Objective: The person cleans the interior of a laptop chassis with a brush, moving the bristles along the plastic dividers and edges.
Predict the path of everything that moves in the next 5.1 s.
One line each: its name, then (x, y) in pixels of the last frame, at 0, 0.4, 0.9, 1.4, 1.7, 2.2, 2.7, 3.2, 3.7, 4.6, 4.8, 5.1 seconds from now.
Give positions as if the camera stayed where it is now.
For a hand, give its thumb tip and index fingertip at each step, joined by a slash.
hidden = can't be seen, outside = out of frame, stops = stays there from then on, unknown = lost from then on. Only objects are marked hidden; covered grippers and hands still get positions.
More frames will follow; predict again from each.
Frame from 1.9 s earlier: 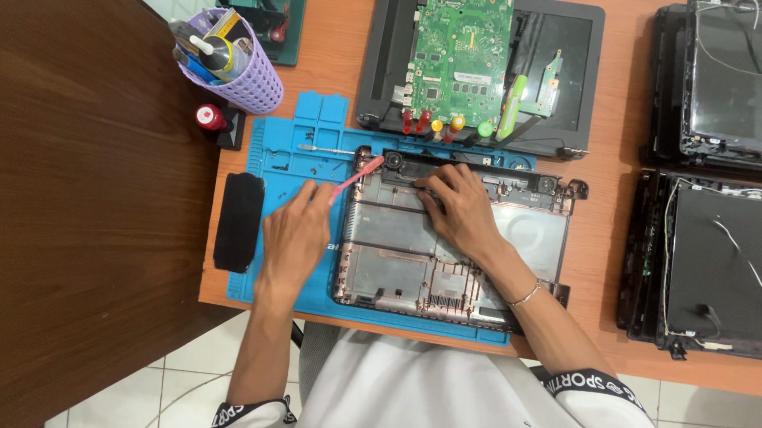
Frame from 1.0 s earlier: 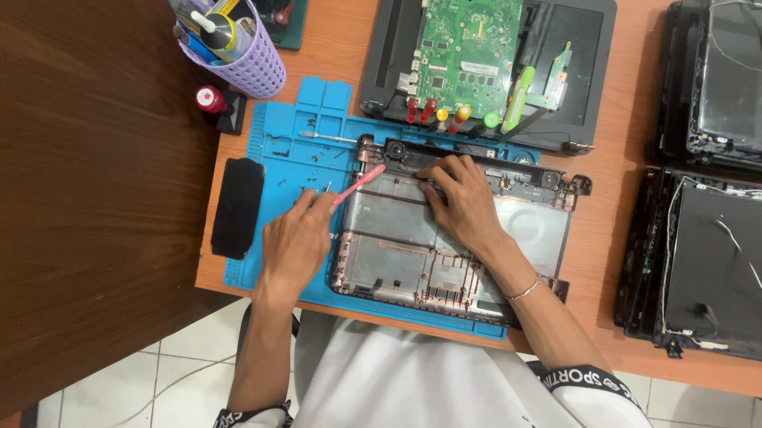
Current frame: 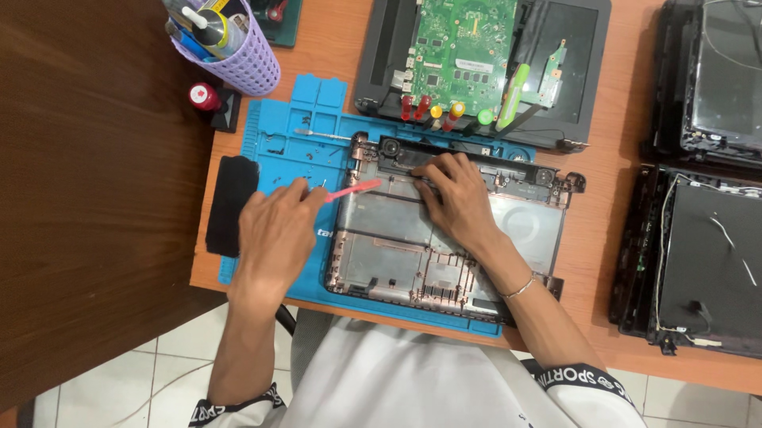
pink toothbrush: (342, 193) (352, 206) (328, 206) (341, 229) (340, 230) (343, 234) (341, 232) (341, 229) (337, 237) (336, 258) (330, 254) (335, 248)
left hand: (303, 211)/(322, 194) (305, 215)/(327, 202) (297, 219)/(301, 210) (332, 254)/(325, 252) (337, 259)/(330, 257) (341, 262)/(335, 263) (340, 258)/(332, 258) (338, 255)/(329, 256) (335, 263)/(328, 261) (333, 278)/(324, 280) (328, 277)/(320, 278) (330, 274)/(323, 273)
right hand: (419, 184)/(418, 173) (418, 184)/(417, 173) (419, 185)/(418, 174) (418, 184)/(417, 173) (417, 184)/(417, 173) (416, 185)/(415, 175) (393, 207)/(387, 194) (404, 200)/(390, 189) (392, 198)/(388, 190) stops

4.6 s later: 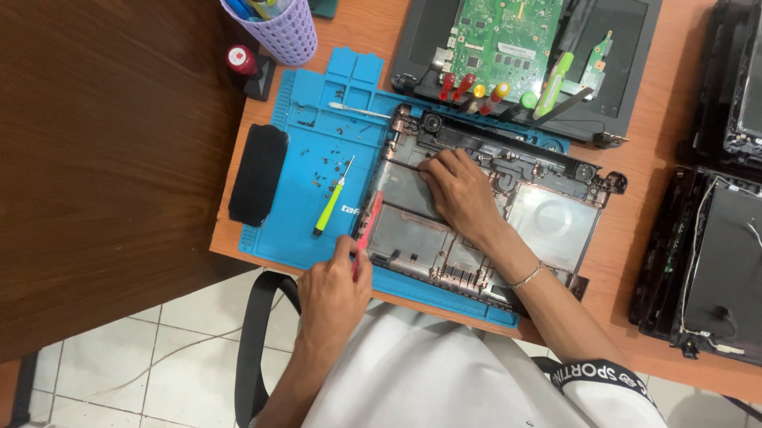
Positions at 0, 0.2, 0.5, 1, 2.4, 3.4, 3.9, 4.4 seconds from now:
pink toothbrush: (367, 232) (362, 227) (367, 222) (368, 211) (372, 197) (362, 218) (366, 204) (361, 204)
left hand: (363, 251)/(354, 254) (359, 250)/(350, 251) (360, 247)/(352, 246) (361, 236)/(353, 236) (365, 223)/(355, 223) (352, 240)/(345, 241) (351, 227)/(344, 226) (352, 230)/(345, 227)
right hand: (425, 176)/(424, 168) (425, 175)/(424, 167) (425, 175)/(425, 167) (425, 176)/(424, 169) (426, 177)/(425, 169) (428, 177)/(427, 168) (447, 188)/(434, 169) (461, 214)/(459, 184)

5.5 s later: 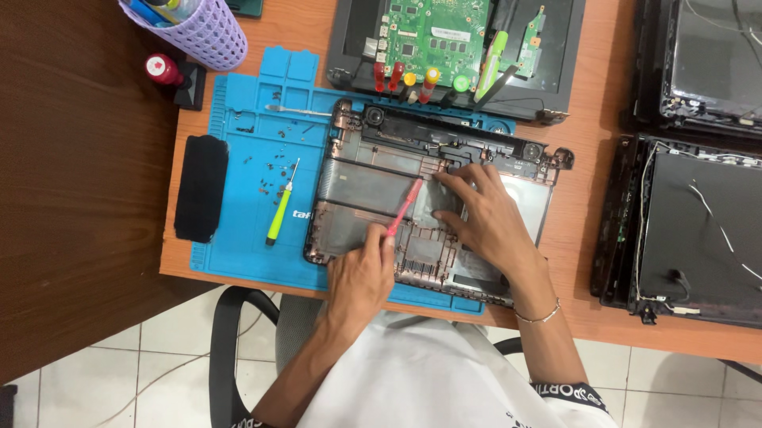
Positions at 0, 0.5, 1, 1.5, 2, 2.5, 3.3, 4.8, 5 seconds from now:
pink toothbrush: (400, 215) (403, 211) (400, 212) (368, 206) (333, 200) (325, 200) (370, 212) (336, 207) (323, 201)
left hand: (388, 239)/(382, 238) (392, 238)/(386, 234) (388, 238)/(382, 235) (359, 234)/(353, 233) (330, 228)/(323, 227) (325, 226)/(318, 225) (360, 239)/(356, 240) (330, 230)/(323, 229) (323, 230)/(314, 227)
right hand: (439, 218)/(438, 175) (439, 217)/(440, 175) (440, 217)/(441, 175) (434, 213)/(436, 176) (417, 222)/(425, 173) (412, 226)/(423, 172) (424, 213)/(424, 173) stops

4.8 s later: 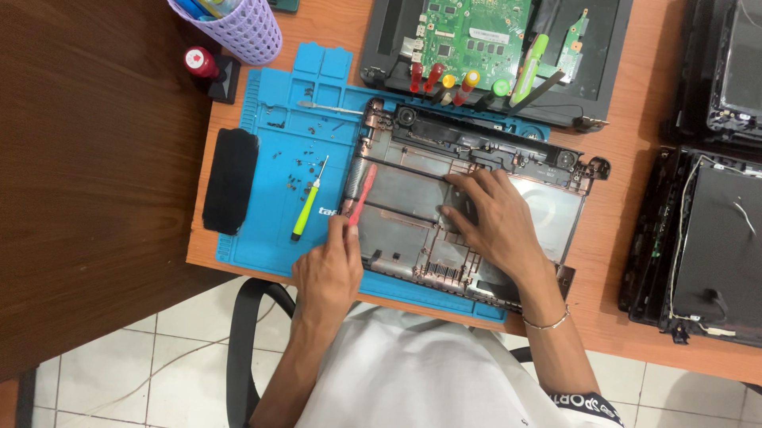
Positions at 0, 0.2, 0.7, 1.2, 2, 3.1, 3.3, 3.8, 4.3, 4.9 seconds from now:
pink toothbrush: (358, 204) (345, 198) (346, 201) (334, 201) (373, 208) (390, 218) (387, 214) (386, 216) (380, 215) (363, 213)
left hand: (351, 227)/(344, 225) (344, 227)/(336, 224) (339, 228)/(331, 222) (300, 209)/(300, 210) (326, 204)/(346, 198) (346, 218)/(367, 210) (345, 216)/(366, 206) (343, 220)/(365, 207) (338, 220)/(357, 209) (320, 220)/(336, 210)
right hand: (444, 211)/(451, 175) (445, 211)/(451, 175) (445, 211)/(452, 177) (442, 216)/(449, 179) (455, 208)/(451, 181) (457, 213)/(451, 190) (456, 216)/(449, 194) (453, 218)/(446, 199) (449, 215)/(442, 195) (434, 212)/(426, 189)

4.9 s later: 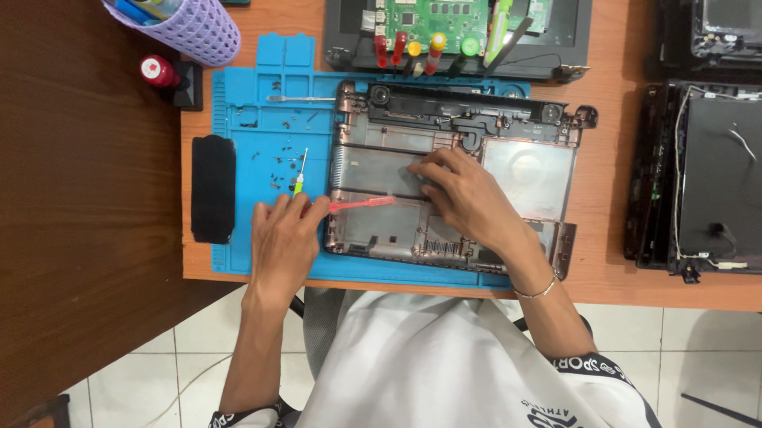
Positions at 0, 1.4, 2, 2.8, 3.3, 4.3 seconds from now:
pink toothbrush: (352, 204) (330, 213) (323, 216) (307, 215) (300, 219) (311, 225)
left hand: (309, 218)/(324, 206) (299, 232)/(299, 230) (294, 236)/(292, 235) (282, 234)/(276, 242) (274, 233)/(267, 247) (288, 243)/(281, 247)
right hand: (425, 192)/(413, 169) (393, 210)/(383, 179) (391, 211)/(380, 183) stops

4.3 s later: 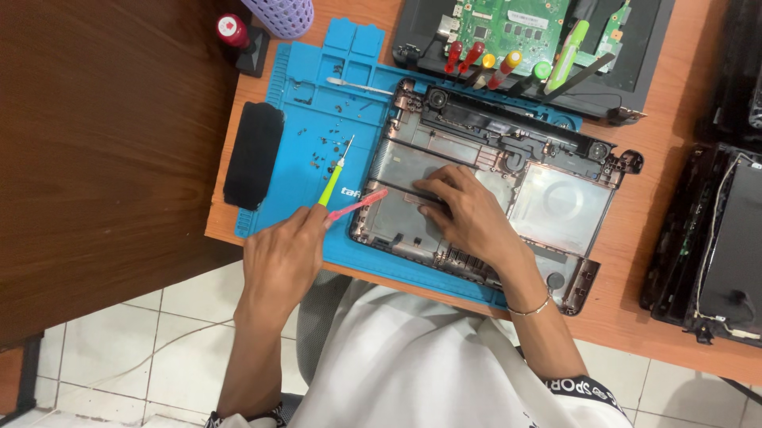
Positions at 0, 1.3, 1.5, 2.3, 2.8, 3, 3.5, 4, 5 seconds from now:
pink toothbrush: (350, 208) (347, 215) (341, 222) (347, 217) (364, 211) (368, 225) (369, 220) (354, 227) (359, 236)
left hand: (325, 221)/(317, 223) (318, 228)/(311, 229) (317, 232)/(310, 233) (323, 230)/(318, 231) (340, 223)/(334, 223) (343, 236)/(337, 240) (342, 227)/(336, 231) (324, 233)/(324, 233) (315, 232)/(319, 239)

